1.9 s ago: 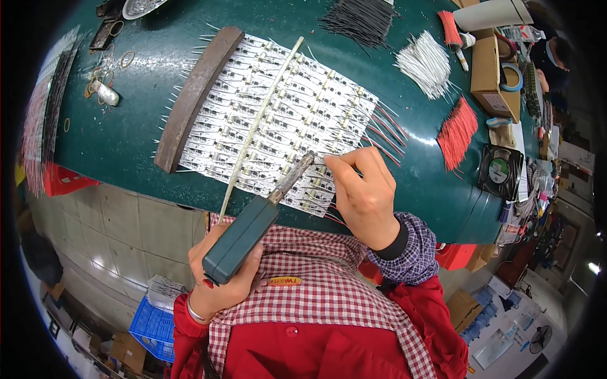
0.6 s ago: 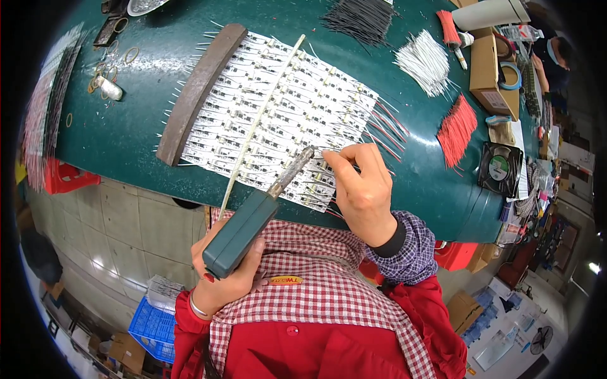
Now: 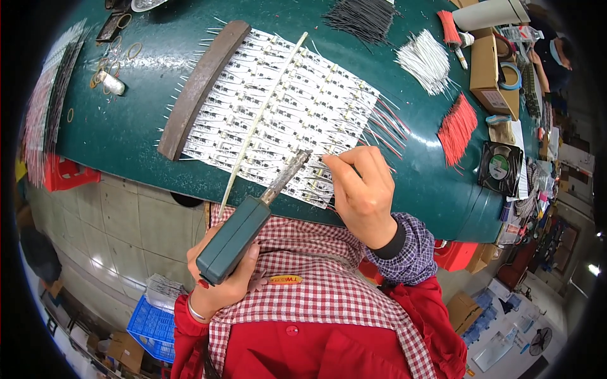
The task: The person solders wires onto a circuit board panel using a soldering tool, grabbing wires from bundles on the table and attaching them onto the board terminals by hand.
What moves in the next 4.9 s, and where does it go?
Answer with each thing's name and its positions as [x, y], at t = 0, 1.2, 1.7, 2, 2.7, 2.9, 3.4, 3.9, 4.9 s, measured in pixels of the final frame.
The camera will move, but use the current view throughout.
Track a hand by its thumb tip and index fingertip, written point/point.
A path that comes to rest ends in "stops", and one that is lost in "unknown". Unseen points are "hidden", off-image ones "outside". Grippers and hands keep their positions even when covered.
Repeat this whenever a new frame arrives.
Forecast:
green soldering iron: [247, 221] [225, 217] [227, 211] [227, 212] [223, 220] [227, 217] [245, 228] stops
small bunch of white wires: hidden hidden [406, 67] [414, 74] [400, 82] [335, 152] [315, 170] stops
left hand: [253, 253]/[247, 236] [240, 248]/[233, 234] [245, 243]/[239, 227] [249, 248]/[240, 228] [240, 251]/[233, 239] [241, 250]/[235, 236] [249, 258]/[245, 243] stops
right hand: [339, 173]/[330, 157] [398, 108]/[396, 98] [411, 70]/[413, 68] [424, 82]/[421, 75] [408, 98]/[404, 94] [357, 160]/[346, 151] [337, 183]/[326, 171] stops

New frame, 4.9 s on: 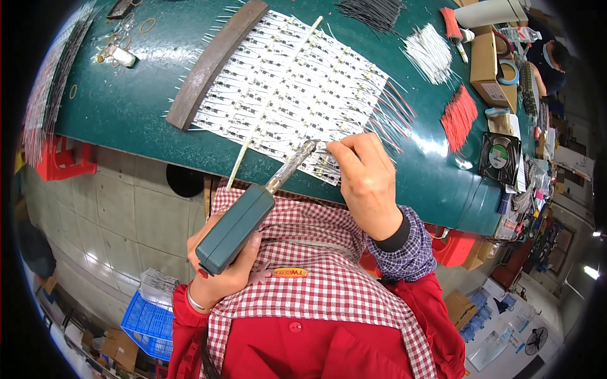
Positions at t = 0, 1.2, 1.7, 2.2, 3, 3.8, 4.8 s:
green soldering iron: [249, 208] [253, 215] [237, 222] [242, 228] [230, 228] [216, 187] [239, 178]
small bunch of white wires: [323, 145] [319, 157] [319, 159] [314, 168] [314, 168] hidden hidden
left hand: [255, 240]/[251, 224] [254, 247]/[249, 234] [244, 251]/[238, 235] [246, 254]/[241, 238] [241, 256]/[234, 241] [229, 217]/[223, 191] [246, 208]/[245, 181]
right hand: [345, 164]/[335, 145] [337, 173]/[328, 158] [337, 174]/[329, 159] [333, 183]/[323, 169] [331, 183]/[323, 168] [450, 105]/[452, 102] [458, 121]/[460, 120]

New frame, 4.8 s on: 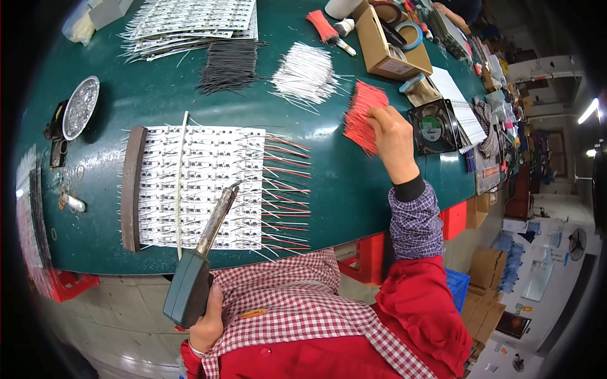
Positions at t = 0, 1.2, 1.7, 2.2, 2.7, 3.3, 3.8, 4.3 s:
green soldering iron: [194, 267] [190, 203] [199, 195] [198, 194] [192, 199] [198, 193] [49, 210] [183, 218]
small bunch of red wires: [365, 117] [244, 144] [243, 146] [243, 146] [243, 146] [242, 146] [242, 146] [241, 157]
left hand: [210, 287]/[199, 268] [202, 238]/[194, 228] [206, 227]/[197, 215] [205, 225]/[197, 215] [201, 230]/[193, 218] [204, 227]/[196, 215] [72, 223]/[68, 210] [197, 247]/[184, 234]
right hand: [370, 119]/[371, 117] [266, 151]/[249, 140] [263, 154]/[249, 140] [263, 155]/[249, 139] [262, 156]/[249, 139] [261, 155]/[249, 140] [261, 155]/[247, 140] [261, 167]/[247, 150]

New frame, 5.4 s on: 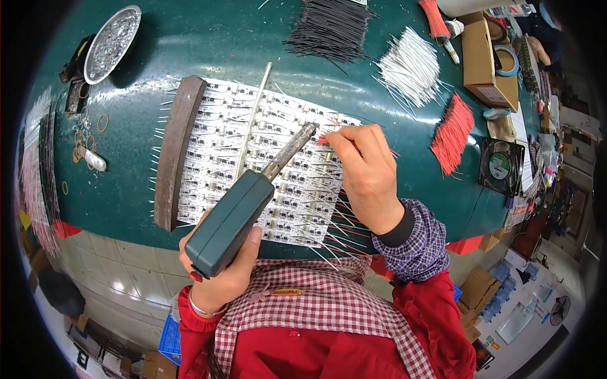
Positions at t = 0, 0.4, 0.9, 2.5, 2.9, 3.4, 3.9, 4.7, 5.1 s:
green soldering iron: [246, 198] [244, 208] [255, 210] [252, 221] [239, 229] [247, 233] stops
small bunch of red wires: [323, 140] [322, 152] [320, 153] [316, 164] [316, 165] [313, 176] stops
left hand: [254, 233]/[244, 216] [250, 239]/[241, 222] [256, 241]/[250, 225] [254, 253]/[249, 241] [247, 259]/[238, 242] [251, 262]/[242, 246] [253, 263]/[246, 250] stops
right hand: [340, 156]/[332, 136] [339, 169]/[333, 146] [338, 168]/[330, 148] [334, 180]/[327, 159] [333, 180]/[327, 160] [331, 189]/[323, 171] stops

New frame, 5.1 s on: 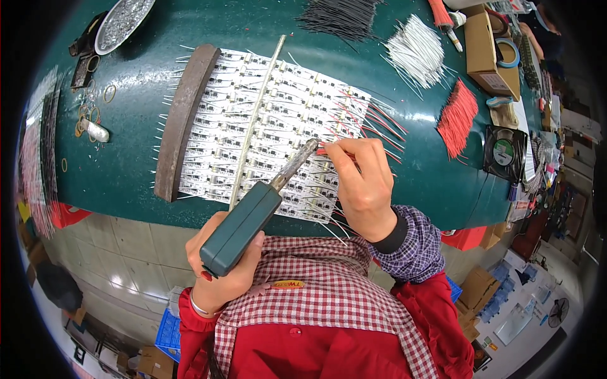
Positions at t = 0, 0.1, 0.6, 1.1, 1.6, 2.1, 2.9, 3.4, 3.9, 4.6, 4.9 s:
green soldering iron: [255, 207] [248, 209] [255, 207] [249, 208] [241, 215] [248, 218] [249, 220] [254, 216] [248, 217] [254, 215] [248, 217]
right hand: [338, 166]/[332, 142] [338, 166]/[332, 142] [334, 169]/[331, 145] [334, 169]/[331, 144] [335, 174]/[333, 150] [337, 170]/[328, 156] stops

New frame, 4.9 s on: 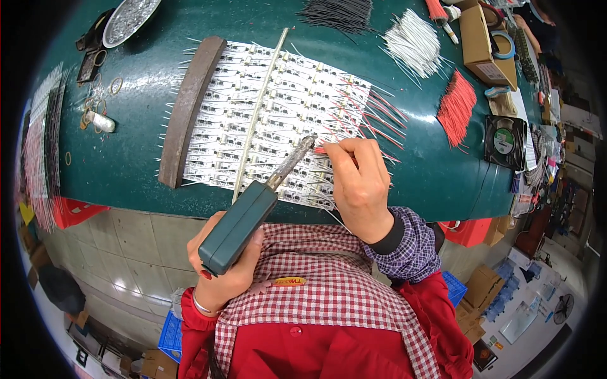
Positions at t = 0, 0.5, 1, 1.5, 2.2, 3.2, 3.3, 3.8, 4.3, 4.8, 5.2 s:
green soldering iron: [251, 206] [250, 212] [254, 216] [243, 220] [245, 225] [248, 228] [249, 228] [251, 227] [245, 230] [241, 236] [248, 238]
small bunch of red wires: [320, 150] [318, 157] [318, 158] [317, 158] [316, 168] [314, 170] [314, 170] [314, 170] [313, 170] [312, 179] [310, 180]
left hand: [257, 236]/[250, 222] [256, 242]/[248, 225] [256, 246]/[251, 231] [250, 249]/[243, 232] [251, 254]/[243, 236] [253, 257]/[246, 241] [253, 256]/[247, 240] [254, 257]/[248, 241] [251, 258]/[245, 243] [248, 263]/[240, 245] [251, 263]/[246, 250]
right hand: [338, 164]/[332, 144] [335, 170]/[331, 150] [335, 171]/[329, 152] [334, 171]/[330, 152] [329, 180]/[325, 167] stops

